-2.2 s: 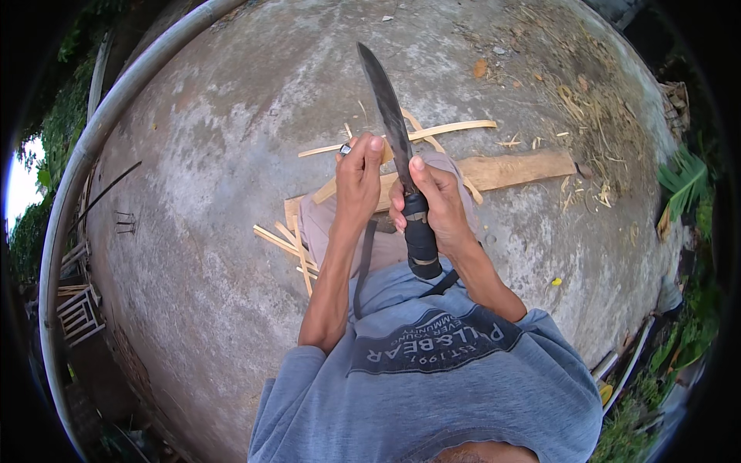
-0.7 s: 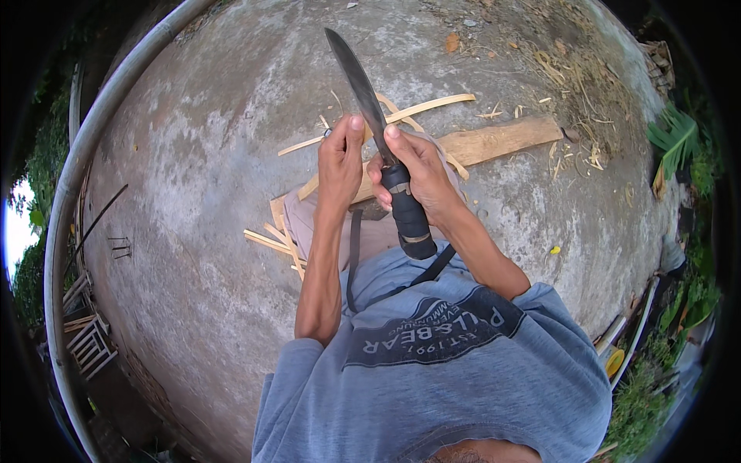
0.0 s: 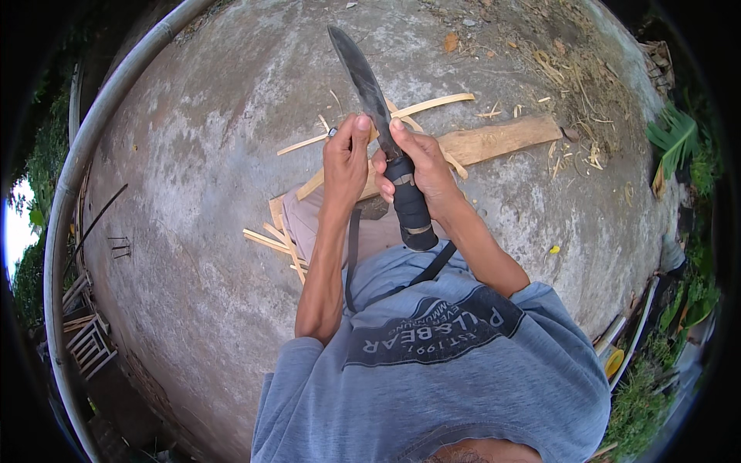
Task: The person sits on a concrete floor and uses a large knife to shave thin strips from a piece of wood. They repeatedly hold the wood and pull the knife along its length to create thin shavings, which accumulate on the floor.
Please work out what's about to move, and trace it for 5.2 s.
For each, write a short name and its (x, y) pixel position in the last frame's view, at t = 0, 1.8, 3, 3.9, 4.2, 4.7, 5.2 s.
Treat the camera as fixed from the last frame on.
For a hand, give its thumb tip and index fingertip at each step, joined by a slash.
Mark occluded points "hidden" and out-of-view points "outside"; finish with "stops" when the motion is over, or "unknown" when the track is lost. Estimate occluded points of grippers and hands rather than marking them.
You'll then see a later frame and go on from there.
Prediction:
large knife with black handle: (386, 137) (383, 132) (319, 139) (320, 166) (338, 155) (374, 129) (389, 107)
wide flat bamboo strip: (373, 133) (384, 138) (358, 160) (341, 180) (342, 176) (358, 158) (383, 123)
left hand: (363, 118)/(366, 140) (379, 123)/(386, 148) (350, 146)/(358, 166) (328, 174)/(338, 188) (331, 173)/(348, 188) (341, 162)/(357, 183) (372, 128)/(377, 133)
right hand: (396, 122)/(380, 161) (397, 144)/(384, 139) (362, 171)/(362, 146) (345, 196)/(338, 176) (352, 185)/(348, 174) (379, 154)/(374, 158) (399, 130)/(394, 134)

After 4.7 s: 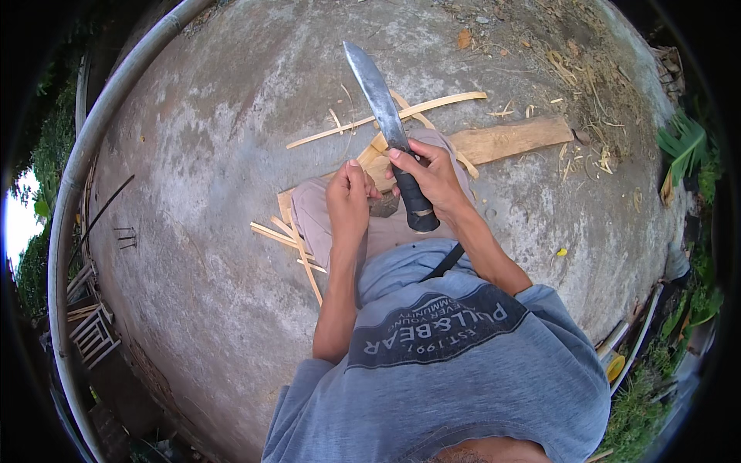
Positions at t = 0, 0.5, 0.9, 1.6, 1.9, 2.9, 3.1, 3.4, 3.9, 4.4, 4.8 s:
large knife with black handle: (395, 135) (417, 113) (420, 96) (384, 165) (373, 166) stops
wide flat bamboo strip: (370, 156) (397, 121) (386, 92) (298, 180) (314, 192) (328, 199) (322, 209) (316, 220) (320, 223) (311, 201) (308, 193)
left hand: (353, 160)/(369, 181) (386, 126)/(391, 131) (365, 100)/(378, 121) (275, 116)/(312, 133) (291, 134)/(325, 149) (307, 137)/(323, 136) (290, 152)/(301, 146) (278, 160)/(285, 151) (266, 172)/(270, 160) (266, 144)/(288, 137) (290, 153)/(311, 155)
right hand: (392, 153)/(387, 156) (414, 130)/(408, 133) (423, 115)/(410, 110) (378, 168)/(384, 155) (333, 132)/(330, 117) (328, 146)/(334, 145) (333, 167)/(335, 164) (330, 195)/(326, 189) (325, 204)/(322, 204) (309, 183)/(305, 180) (299, 174)/(297, 168)

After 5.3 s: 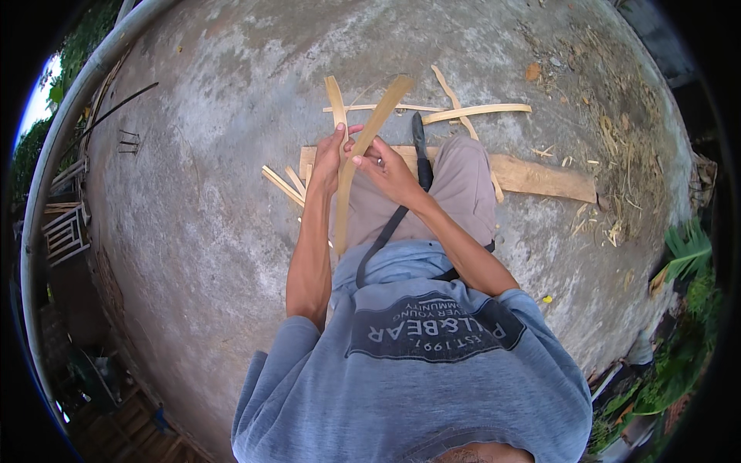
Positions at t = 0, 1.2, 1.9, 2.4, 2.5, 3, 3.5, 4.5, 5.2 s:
large knife with black handle: (421, 153) (421, 153) (421, 153) (421, 153) (421, 153) (421, 153) (421, 153) (420, 152) (402, 175)
wide flat bamboo strip: (345, 162) (314, 162) (315, 152) (299, 139) (292, 147) (284, 149) (288, 108) (325, 129) (323, 127)
thin peeled bamboo strip: (373, 125) (384, 188) (346, 114) (323, 110) (312, 120) (317, 126) (372, 84) (340, 107) (345, 105)
left hand: (340, 121)/(359, 127) (299, 126)/(316, 125) (322, 145)/(336, 157) (299, 138)/(312, 150) (292, 142)/(306, 154) (285, 148)/(300, 161) (291, 117)/(309, 114) (349, 105)/(347, 108) (358, 106)/(354, 105)
right hand: (354, 160)/(350, 144) (351, 203)/(352, 198) (342, 148)/(337, 156) (329, 150)/(329, 158) (327, 159)/(329, 167) (338, 179)/(347, 188) (360, 127)/(347, 136) (413, 184)/(409, 157) (413, 195)/(410, 172)

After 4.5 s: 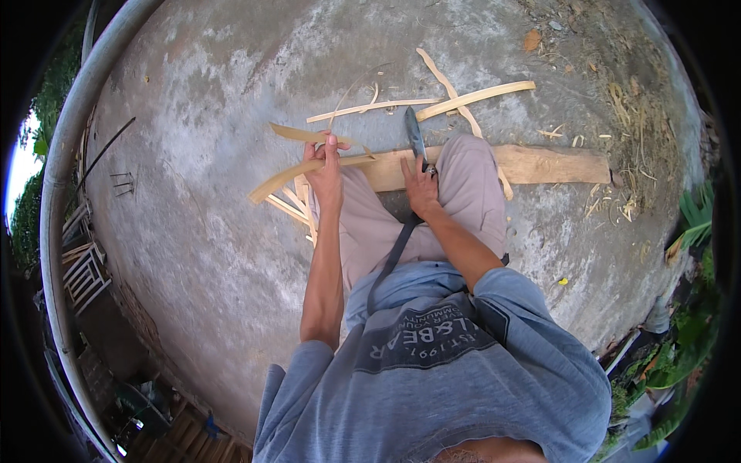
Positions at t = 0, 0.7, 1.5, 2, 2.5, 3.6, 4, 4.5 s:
large knife with black handle: (418, 148) (402, 191) (383, 166) (384, 174) (388, 177) stops
wide flat bamboo strip: (308, 167) (306, 166) (314, 184) (315, 179) (317, 179) (313, 172) stops
thin peeled bamboo strip: (318, 138) (323, 135) (327, 151) (333, 146) (330, 151) (322, 148) stops
left hand: (328, 136)/(327, 134) (338, 134)/(335, 130) (341, 147)/(340, 141) (349, 146)/(346, 140) (345, 148)/(339, 143) (340, 149)/(340, 143) (338, 143)/(338, 137) (335, 143)/(335, 138)
right hand: (415, 185)/(407, 157) (415, 216)/(409, 189) (385, 184)/(399, 185) (383, 186)/(399, 186) (383, 190)/(397, 186) (389, 198)/(404, 192) stops

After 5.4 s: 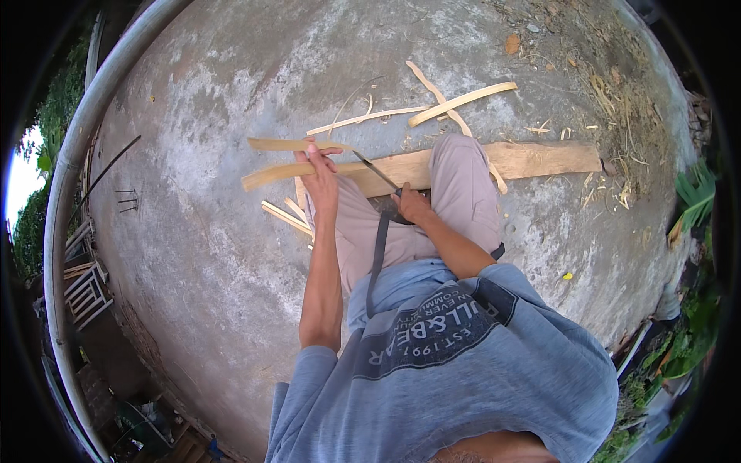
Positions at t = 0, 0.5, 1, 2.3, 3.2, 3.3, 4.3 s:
large knife with black handle: (387, 179) (378, 221) (378, 221) hidden hidden hidden hidden
wide flat bamboo strip: (295, 169) (277, 158) (289, 196) (299, 177) (274, 217) (277, 221) hidden
thin peeled bamboo strip: (299, 145) (264, 191) (325, 174) (339, 181) (271, 204) (273, 207) hidden
curved narrow bamboo strip: (461, 100) (461, 100) (461, 100) (461, 100) (465, 101) (468, 101) (363, 130)
left hand: (310, 146)/(316, 139) (235, 164)/(253, 151) (296, 165)/(310, 159) (317, 181)/(316, 166) (276, 210)/(285, 221) (280, 218)/(290, 229) (322, 115)/(336, 119)
right hand: (392, 197)/(407, 193) (414, 146)/(410, 144) (344, 182)/(355, 179) (344, 202)/(337, 194) (429, 116)/(432, 121) (431, 116)/(434, 121) (401, 168)/(392, 193)

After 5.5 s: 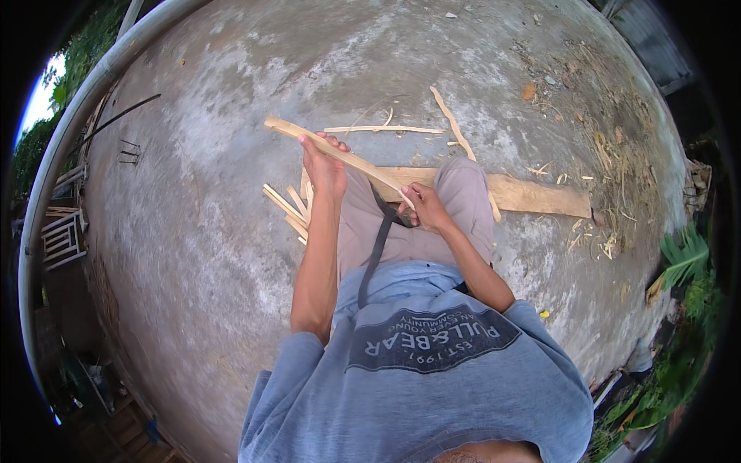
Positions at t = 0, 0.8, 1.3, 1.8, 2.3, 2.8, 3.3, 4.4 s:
large knife with black handle: hidden hidden hidden hidden hidden hidden (388, 200) (368, 149)
curved narrow bamboo strip: (345, 157) (343, 171) (352, 194) (511, 99) stops
long straight bamboo strip: hidden hidden hidden hidden (321, 267) (319, 248) (275, 255) (338, 253)
left hand: (296, 138)/(322, 136) (291, 171)/(317, 161) (329, 169)/(350, 176) (302, 251)/(301, 252) (324, 254)/(318, 254) (320, 255)/(330, 258) (274, 255)/(276, 252) (329, 270)/(333, 265)
right hand: (403, 189)/(400, 198) (418, 167)/(406, 171) (379, 245)/(386, 242) (491, 155)/(493, 153) (475, 184)/(479, 176) (475, 183)/(479, 176) (393, 211)/(407, 205) (369, 187)/(380, 176)

